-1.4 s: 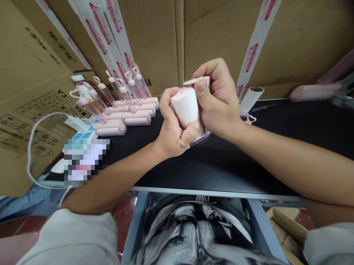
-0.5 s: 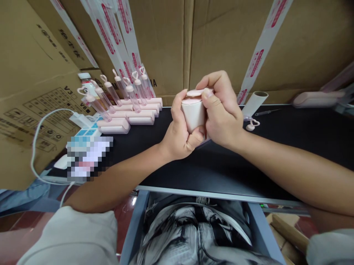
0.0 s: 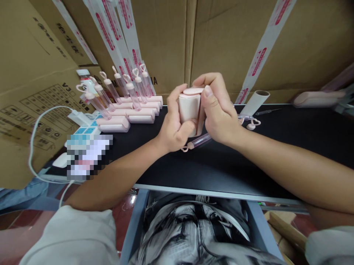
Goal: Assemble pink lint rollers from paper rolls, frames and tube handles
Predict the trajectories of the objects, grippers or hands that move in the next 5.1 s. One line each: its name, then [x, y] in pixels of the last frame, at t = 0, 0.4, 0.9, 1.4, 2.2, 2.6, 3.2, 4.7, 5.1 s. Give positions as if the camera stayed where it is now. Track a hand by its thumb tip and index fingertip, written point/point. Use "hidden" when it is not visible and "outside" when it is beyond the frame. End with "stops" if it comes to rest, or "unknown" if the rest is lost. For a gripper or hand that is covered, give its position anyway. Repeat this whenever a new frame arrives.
white paper roll: [190, 112] [171, 106] [173, 109] [175, 111] [180, 115] [184, 117] hidden [141, 133] [142, 129]
pink roller frame: [200, 110] [181, 105] [184, 111] [185, 114] [190, 120] [193, 122] hidden [142, 126] [142, 122]
clear tube handle with heart loop: [199, 141] [194, 144] [208, 129] [209, 125] [205, 132] [204, 133] [213, 135] [134, 102] [133, 101]
left hand: [194, 116]/[180, 86] [178, 100]/[175, 84] [184, 104]/[180, 90] [187, 108]/[184, 93] [194, 123]/[189, 99] [197, 129]/[190, 102] [199, 137]/[209, 127] [135, 79]/[126, 77] [131, 85]/[118, 72]
right hand: [202, 87]/[195, 87] [189, 142]/[190, 136] [211, 143]/[207, 140] [208, 137]/[203, 123] [208, 134]/[194, 123] [205, 133]/[193, 127] [207, 128]/[207, 131] [237, 116]/[238, 120] [239, 119]/[239, 122]

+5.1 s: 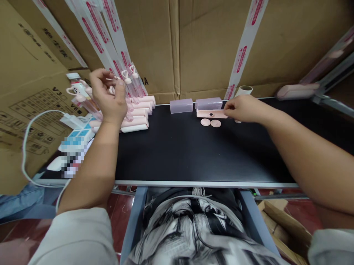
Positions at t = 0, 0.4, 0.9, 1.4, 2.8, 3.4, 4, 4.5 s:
white paper roll: [134, 128] [138, 129] [133, 127] [133, 128] [160, 140] [155, 136] [158, 142] [132, 133]
pink roller frame: [134, 121] [137, 122] [133, 121] [134, 121] [159, 132] [155, 127] [159, 133] [132, 125]
clear tube handle with heart loop: [123, 102] [127, 101] [122, 103] [122, 104] [155, 114] [130, 110] [136, 113] [123, 105]
translucent purple roller cover: [181, 106] [181, 106] [181, 106] [181, 106] [176, 109] [175, 136] [161, 144] [133, 133]
pink roller frame: [212, 114] [198, 118] [194, 126] [191, 127] [205, 114] stops
left hand: [120, 87]/[108, 75] [142, 93]/[131, 78] [116, 78]/[102, 78] [127, 83]/[114, 81] [159, 112]/[156, 106] [125, 95]/[121, 92] [137, 106]/[130, 102] [128, 94]/[123, 93]
right hand: [227, 114]/[227, 117] [214, 117]/[214, 122] [208, 124]/[208, 127] [205, 127]/[205, 129] [177, 112]/[171, 102] [160, 124]/[154, 130] [157, 129]/[150, 133] [159, 108]/[158, 119]

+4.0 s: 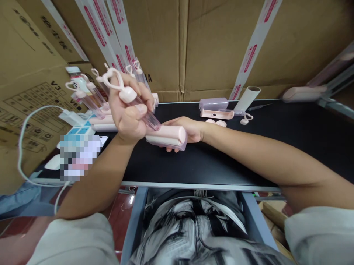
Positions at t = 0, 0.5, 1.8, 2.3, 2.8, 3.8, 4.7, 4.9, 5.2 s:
white paper roll: [164, 142] [135, 131] [138, 125] stops
pink roller frame: [166, 133] [136, 123] [137, 118] stops
clear tube handle with heart loop: [144, 112] [127, 102] stops
translucent purple roller cover: [167, 144] [136, 132] [138, 126] stops
pink roller frame: [217, 114] [217, 114] [213, 106] [180, 129] [170, 136] stops
white paper roll: [247, 99] [247, 99] [247, 99] [250, 92] [231, 92] [181, 119] [200, 126] [200, 126] [204, 128]
left hand: [146, 104]/[137, 99] [132, 91]/[127, 89] [182, 109]/[177, 106] [178, 133]/[179, 119] [193, 126]/[187, 100] [188, 126]/[184, 112] [207, 133]/[197, 118] [206, 134]/[199, 118] [210, 138]/[203, 113]
right hand: [161, 128]/[154, 132] [164, 106]/[163, 118] [227, 104]/[224, 106] [233, 94]/[232, 88] [239, 82]/[241, 93] [205, 124]/[205, 126] [205, 136]/[201, 101] [203, 138]/[200, 104] [202, 144]/[200, 104]

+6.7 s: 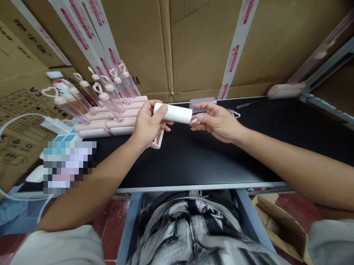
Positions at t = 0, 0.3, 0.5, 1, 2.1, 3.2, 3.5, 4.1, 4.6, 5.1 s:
pink roller frame: [158, 138] [158, 138] [158, 138] [158, 138] [158, 138] [184, 144] [188, 120] [187, 119] [188, 117] [200, 141]
white paper roll: [174, 113] [177, 116] [177, 116] [180, 117] [149, 112] [181, 126] [176, 118] [174, 119] [177, 121] [189, 134]
round pink end cap: [155, 110] [159, 113] [158, 112] [163, 112] hidden hidden hidden hidden hidden hidden
left hand: [171, 103]/[160, 105] [176, 107]/[165, 107] [176, 107]/[164, 107] [182, 112]/[168, 106] [155, 111]/[147, 96] [185, 119]/[180, 110] [176, 111]/[170, 94] [177, 112]/[166, 96] [183, 121]/[167, 98] [196, 139]/[183, 110]
right hand: [196, 116]/[195, 109] [195, 116]/[194, 105] [196, 115]/[191, 104] [195, 115]/[190, 107] [177, 153]/[168, 134] [178, 155]/[180, 111] [180, 146]/[185, 111] [180, 142]/[178, 110] [189, 132]/[185, 101] [190, 113]/[184, 113]

